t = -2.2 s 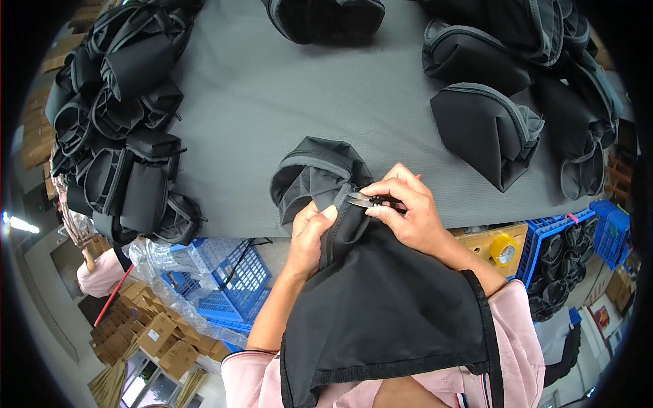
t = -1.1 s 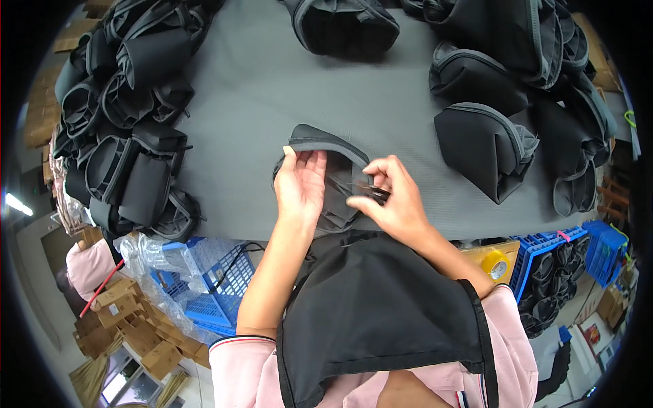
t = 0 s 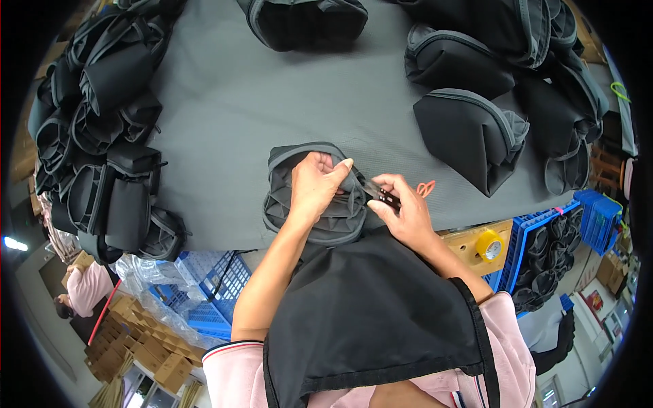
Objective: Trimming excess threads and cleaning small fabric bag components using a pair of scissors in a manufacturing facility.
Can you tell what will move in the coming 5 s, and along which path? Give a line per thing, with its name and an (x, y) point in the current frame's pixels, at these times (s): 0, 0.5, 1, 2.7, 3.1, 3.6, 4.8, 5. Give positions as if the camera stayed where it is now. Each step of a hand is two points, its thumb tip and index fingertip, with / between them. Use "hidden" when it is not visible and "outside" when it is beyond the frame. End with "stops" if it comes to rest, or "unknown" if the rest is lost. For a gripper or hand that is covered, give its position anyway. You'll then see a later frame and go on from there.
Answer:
black thread snips with orange loop: (382, 195) (373, 184) (376, 192) (381, 188) (379, 185) (362, 166) (375, 181) (375, 183)
black pouch with gray lining: (315, 194) (314, 194) (316, 192) (316, 192) (313, 193) (313, 198) (325, 208) (327, 208)
left hand: (350, 160)/(337, 166) (350, 161)/(337, 166) (363, 211)/(338, 190) (358, 173)/(349, 179) (360, 176)/(351, 181) (358, 189)/(348, 186) (356, 202)/(353, 185) (357, 205)/(352, 187)
right hand: (376, 199)/(378, 183) (371, 189)/(373, 177) (363, 197)/(371, 187) (386, 195)/(382, 181) (388, 190)/(389, 178) (352, 177)/(364, 161) (378, 192)/(376, 173) (377, 188)/(374, 173)

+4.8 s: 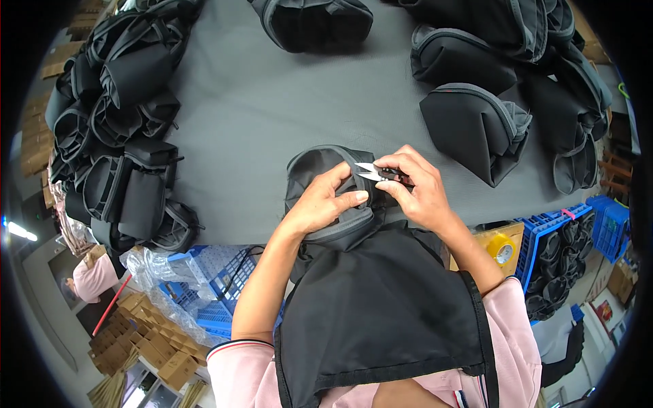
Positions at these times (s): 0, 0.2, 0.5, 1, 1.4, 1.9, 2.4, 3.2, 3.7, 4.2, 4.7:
black thread snips with orange loop: (382, 173) (381, 175) (384, 176) (389, 181) (394, 200) (386, 201) (435, 202) (482, 208) (429, 152) (397, 177) (380, 177)
black pouch with gray lining: (333, 197) (334, 197) (336, 198) (338, 197) (340, 197) (342, 195) (198, 181) stops
black pouch with gray lining: (475, 130) (475, 130) (475, 130) (475, 130) (475, 130) (475, 130) (475, 130) (441, 158) (349, 173) (326, 184) (310, 181)
left hand: (364, 195)/(362, 179) (365, 197)/(361, 181) (368, 200)/(365, 181) (350, 177)/(355, 172) (351, 174)/(349, 170) (351, 176)/(336, 181) (222, 213)/(206, 193) (458, 200)/(467, 150) (318, 207)/(334, 196) (367, 223)/(351, 198) (350, 176)/(338, 197)
right hand: (385, 184)/(383, 166) (383, 179)/(380, 165) (383, 183)/(382, 168) (387, 188)/(386, 175) (392, 206)/(392, 190) (387, 204)/(388, 192) (421, 200)/(423, 179) (485, 196)/(483, 189) (418, 150)/(418, 156) (375, 187)/(382, 180) (361, 191)/(365, 183)

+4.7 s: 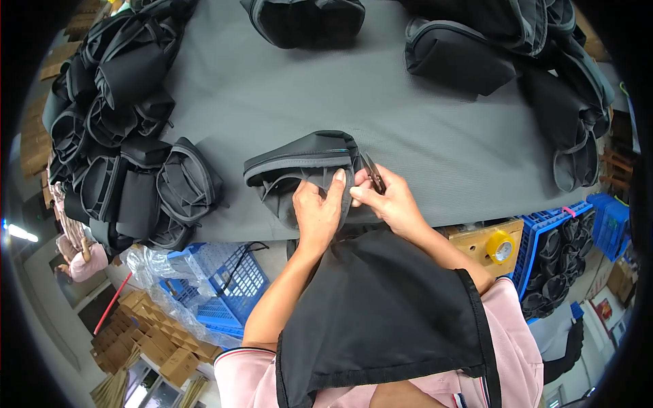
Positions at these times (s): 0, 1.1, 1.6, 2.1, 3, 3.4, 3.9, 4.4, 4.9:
black thread snips with orange loop: (373, 174) (397, 189) (385, 183) (389, 189) (378, 203) (360, 181) (375, 183) (381, 204) (383, 206)
left hand: (343, 173)/(332, 195) (353, 178)/(332, 202) (358, 182)/(339, 204) (355, 178)/(334, 200) (345, 168)/(329, 184) (334, 207)/(315, 184) (354, 222)/(352, 214) (363, 211)/(347, 200) (363, 220)/(347, 206)
right hand: (354, 188)/(359, 181) (390, 197)/(393, 179) (387, 191)/(384, 177) (387, 193)/(385, 180) (368, 209)/(365, 190) (350, 187)/(344, 175) (366, 198)/(364, 181) (381, 211)/(382, 193) (379, 210)/(380, 197)

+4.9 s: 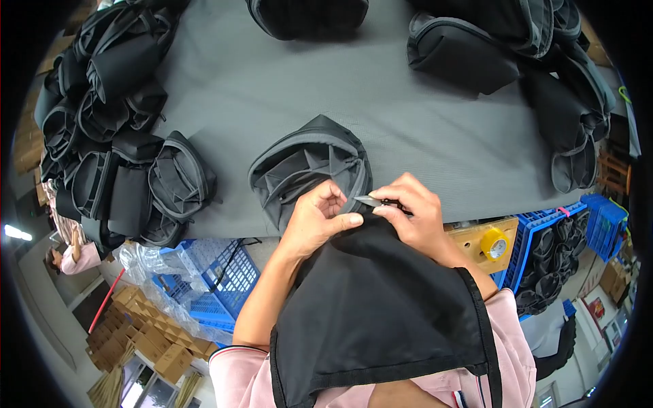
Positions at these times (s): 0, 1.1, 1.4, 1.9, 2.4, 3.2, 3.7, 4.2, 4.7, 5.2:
black thread snips with orange loop: (382, 203) (375, 193) (389, 188) (377, 176) (366, 121) (354, 157) (378, 181) (366, 185) (379, 176) (384, 158)
black pouch with gray lining: (311, 175) (313, 191) (313, 185) (321, 188) (314, 155) (303, 190) (312, 196) (316, 195) (314, 195) (314, 176)
left hand: (361, 217)/(345, 203) (339, 212)/(310, 223) (336, 197)/(320, 208) (330, 168)/(347, 174) (356, 166)/(352, 152) (327, 153)/(324, 166) (329, 158)/(326, 174) (331, 158)/(326, 175) (333, 159)/(328, 175) (358, 177)/(337, 168)
right hand: (378, 207)/(379, 194) (375, 198)/(371, 185) (383, 195)/(382, 181) (369, 191)/(369, 162) (350, 127)/(350, 110) (344, 180)/(343, 170) (369, 187)/(371, 162) (359, 191)/(358, 171) (368, 181)/(370, 164) (366, 166)/(369, 161)

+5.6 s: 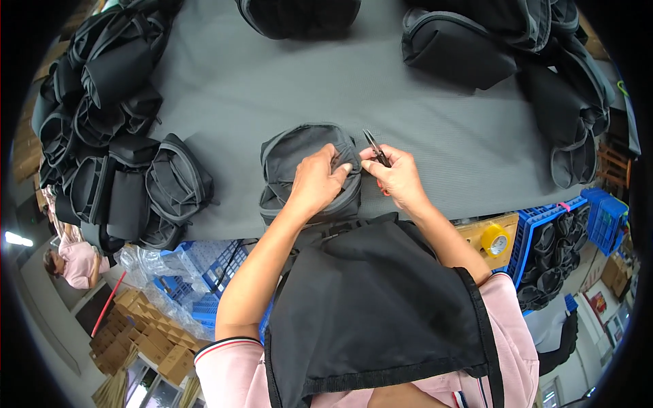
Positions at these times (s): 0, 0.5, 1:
black thread snips with orange loop: (377, 152) (388, 170) (376, 170)
right hand: (364, 162)/(363, 156) (385, 174)/(385, 157) (381, 174)/(377, 167)

